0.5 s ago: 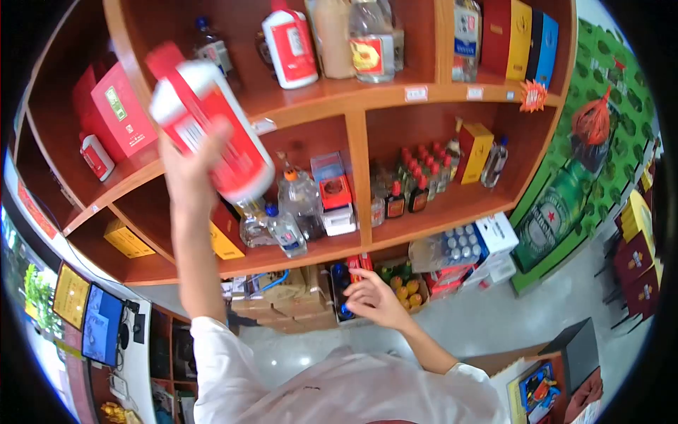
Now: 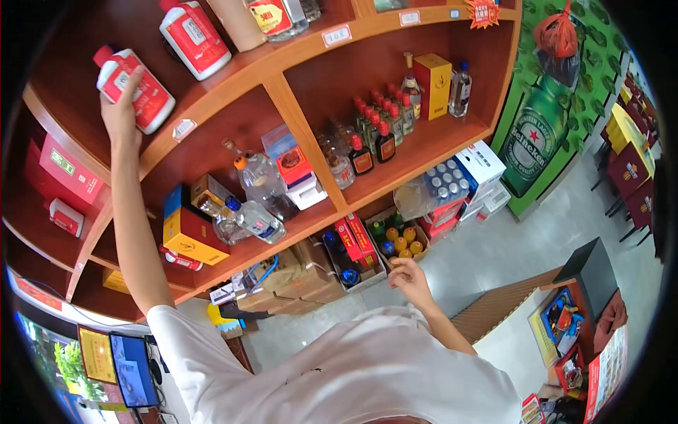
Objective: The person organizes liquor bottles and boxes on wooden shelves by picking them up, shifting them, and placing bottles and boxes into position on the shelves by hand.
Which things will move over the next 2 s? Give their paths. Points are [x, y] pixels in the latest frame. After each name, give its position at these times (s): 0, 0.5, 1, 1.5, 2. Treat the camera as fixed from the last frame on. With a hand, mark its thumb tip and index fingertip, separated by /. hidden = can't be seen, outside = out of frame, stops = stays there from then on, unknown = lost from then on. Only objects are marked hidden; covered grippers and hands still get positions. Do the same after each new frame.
white liquor bottle with red label and red cap: [135, 90] [148, 94] [151, 72] [158, 66] [158, 66]
left hand: [139, 70]/[126, 67] [149, 62]/[133, 54] [162, 65]/[138, 66] [140, 52]/[124, 61] [131, 66]/[126, 50]
right hand: [392, 278]/[392, 263] [359, 288]/[356, 279] [348, 294]/[344, 287] [362, 284]/[361, 279] [373, 271]/[371, 265]

